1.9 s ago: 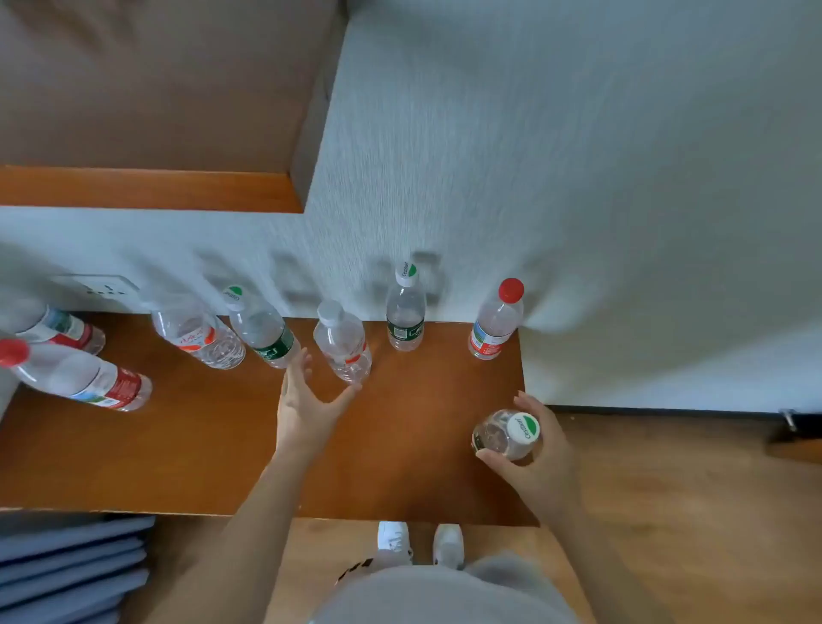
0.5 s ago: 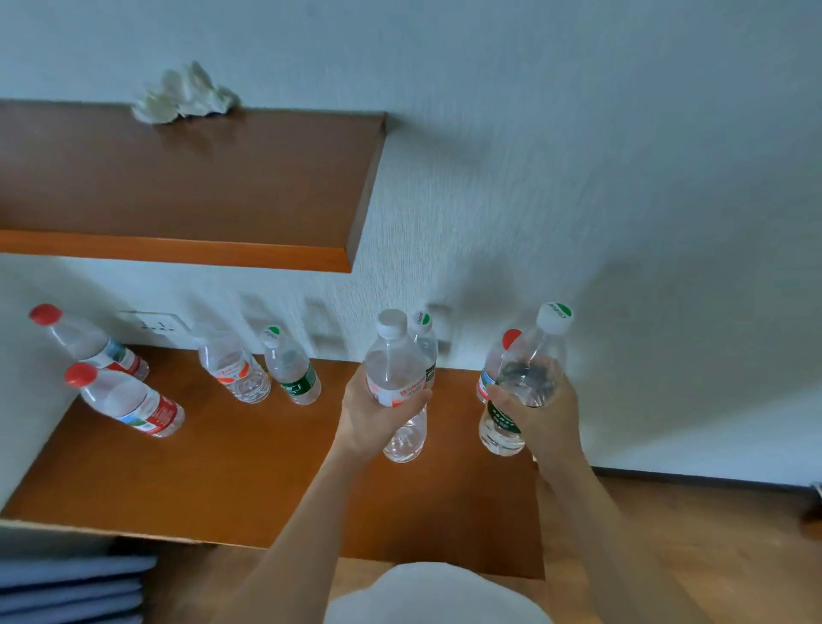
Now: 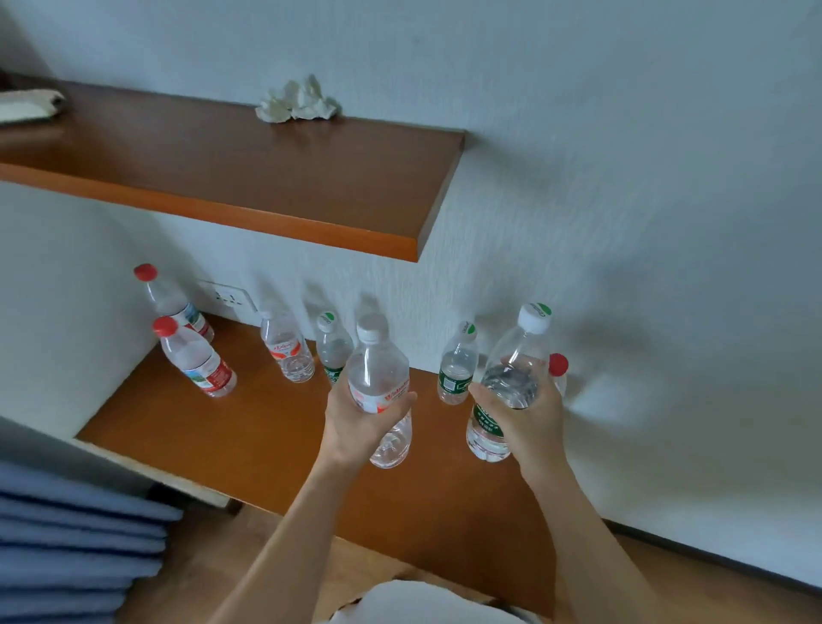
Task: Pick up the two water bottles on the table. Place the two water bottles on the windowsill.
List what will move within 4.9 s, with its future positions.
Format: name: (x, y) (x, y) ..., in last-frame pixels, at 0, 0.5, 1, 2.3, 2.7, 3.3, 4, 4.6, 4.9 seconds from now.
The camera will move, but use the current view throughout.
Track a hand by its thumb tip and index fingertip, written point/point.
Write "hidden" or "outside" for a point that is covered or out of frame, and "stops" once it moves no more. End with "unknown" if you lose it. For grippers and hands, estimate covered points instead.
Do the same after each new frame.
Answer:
white-capped bottle with red and white label: (380, 389) (227, 533) outside hidden hidden hidden hidden hidden hidden
green-label water bottle: (507, 383) (362, 445) outside hidden hidden hidden hidden hidden hidden
left hand: (415, 401)/(386, 369) (277, 512)/(226, 495) outside unknown
right hand: (469, 394)/(497, 363) (326, 478)/(342, 413) outside unknown

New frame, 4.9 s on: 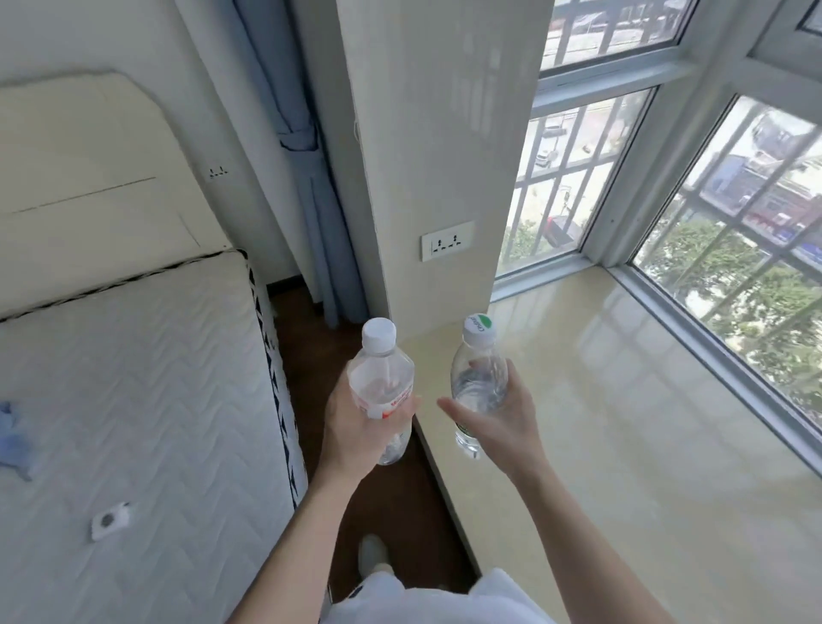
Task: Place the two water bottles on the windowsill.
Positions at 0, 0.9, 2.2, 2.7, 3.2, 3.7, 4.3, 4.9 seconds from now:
white-capped bottle with red and white label: (383, 390) (525, 290) (560, 331) (558, 337) (565, 315) (565, 315) (565, 315) hidden
green-label water bottle: (478, 385) (593, 342) (600, 372) (598, 380) (590, 381) (590, 381) (590, 381) hidden
left hand: (417, 404)/(383, 359) (537, 309)/(530, 300) (562, 353)/(564, 334) (551, 361)/(556, 340) (553, 297)/(576, 271) (645, 242)/(669, 206) (760, 342)/(816, 316) outside
right hand: (438, 404)/(468, 369) (559, 330)/(599, 335) (575, 359)/(604, 371) (568, 372)/(599, 379) (636, 369)/(670, 353) (716, 266)/(759, 249) outside outside

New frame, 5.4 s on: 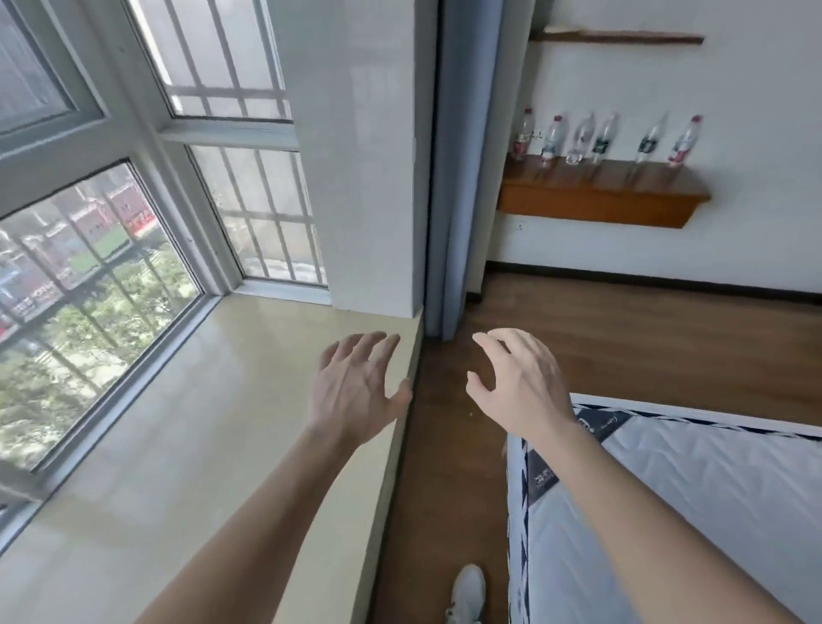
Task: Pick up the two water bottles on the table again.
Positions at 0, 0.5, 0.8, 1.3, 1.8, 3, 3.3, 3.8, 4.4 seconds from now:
left hand: (404, 382)/(390, 341) (490, 261)/(480, 238) (502, 238)/(493, 218) (519, 177)/(513, 170) (547, 157)/(543, 148) (565, 130)/(556, 122) (560, 136)/(546, 129) (564, 143)/(543, 139) (561, 142)/(546, 136)
right hand: (476, 375)/(482, 347) (540, 272)/(544, 257) (545, 250)/(548, 238) (548, 191)/(554, 185) (569, 170)/(578, 163) (594, 130)/(598, 124) (590, 132)/(594, 127) (575, 141)/(589, 138) (569, 140)/(580, 139)

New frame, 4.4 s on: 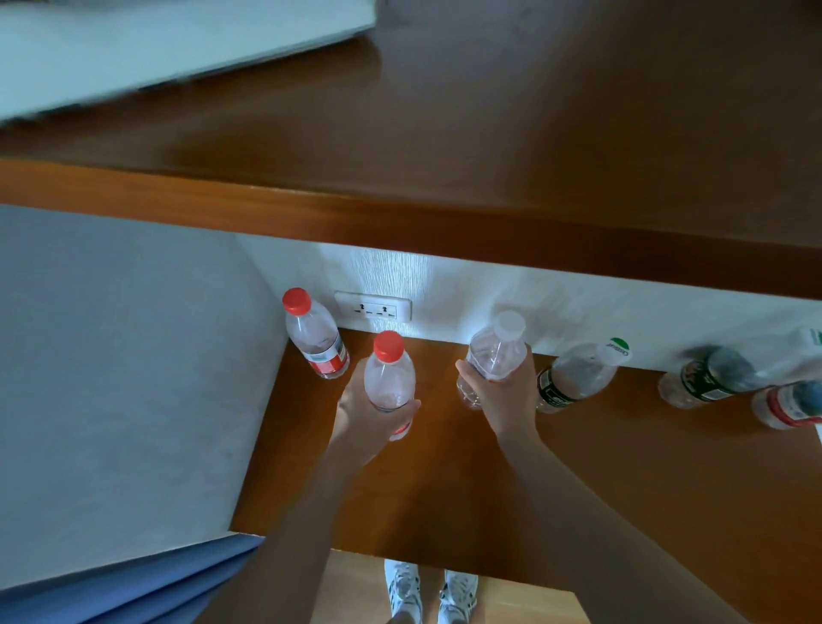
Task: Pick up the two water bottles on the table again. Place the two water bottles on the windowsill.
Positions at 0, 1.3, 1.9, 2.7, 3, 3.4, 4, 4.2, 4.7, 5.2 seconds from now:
red-capped water bottle: (390, 382) (165, 561) hidden hidden hidden hidden hidden hidden hidden hidden
white-capped bottle with red and white label: (493, 359) (329, 461) hidden hidden hidden hidden hidden hidden hidden hidden
left hand: (418, 403)/(378, 356) (234, 539)/(164, 508) unknown
right hand: (459, 365)/(503, 343) (266, 493)/(301, 373) unknown

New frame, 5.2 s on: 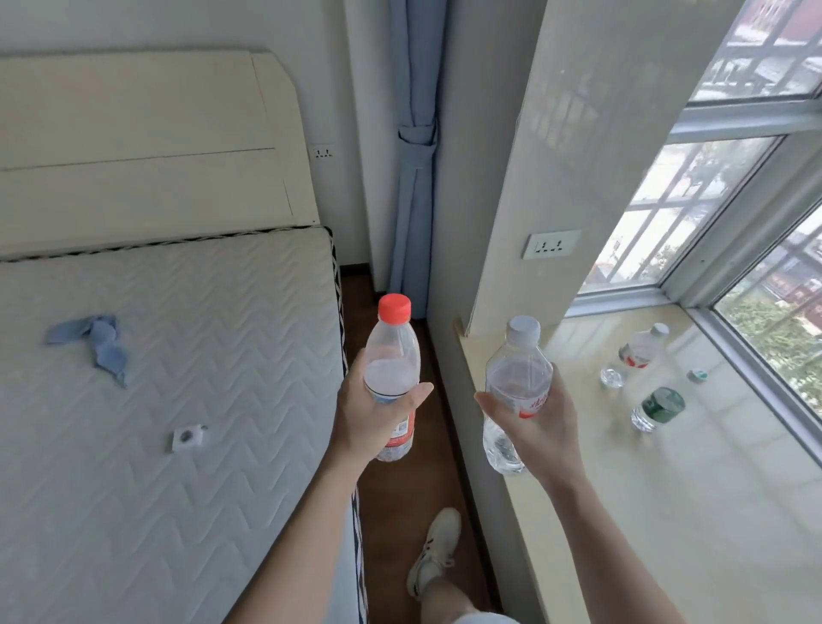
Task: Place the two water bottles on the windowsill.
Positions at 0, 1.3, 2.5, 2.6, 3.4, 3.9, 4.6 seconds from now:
red-capped water bottle: (392, 377) (652, 237) (602, 355) (602, 354) (605, 343) stops
white-capped bottle with red and white label: (516, 394) (732, 270) (650, 379) (649, 379) stops
left hand: (429, 390)/(396, 353) (641, 286)/(645, 271) (590, 387)/(598, 367) (591, 386)/(598, 366) (572, 343)/(597, 327) (683, 263)/(703, 248) (782, 274)/(821, 259)
right hand: (477, 398)/(510, 370) (678, 327)/(738, 349) (612, 401)/(636, 422) (611, 401)/(635, 420) (625, 429)/(673, 419) (733, 305)/(769, 302) outside

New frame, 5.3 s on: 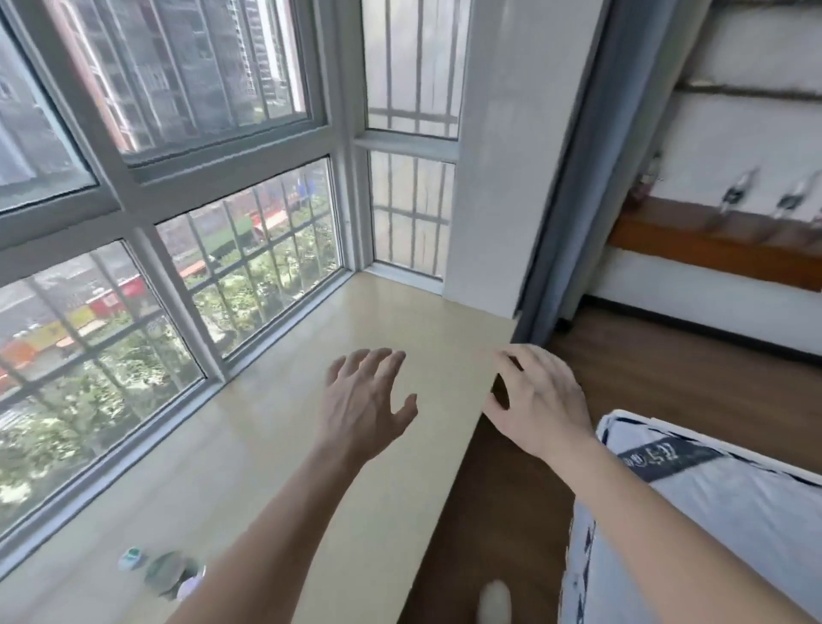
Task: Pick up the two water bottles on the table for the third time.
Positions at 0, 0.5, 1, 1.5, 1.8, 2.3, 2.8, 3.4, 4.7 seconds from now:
left hand: (413, 398)/(397, 359) (540, 346)/(530, 316) (614, 281)/(605, 264) (635, 243)/(628, 232) (645, 212)/(639, 204) (673, 200)/(671, 191) (734, 182)/(730, 173) (721, 178)/(715, 172) (666, 178)/(649, 176)
right hand: (491, 394)/(499, 366) (596, 358)/(602, 339) (657, 294)/(663, 284) (668, 255)/(675, 247) (672, 221)/(680, 216) (690, 210)/(701, 204) (748, 189)/(756, 185) (737, 183)/(742, 178) (728, 188)/(742, 189)

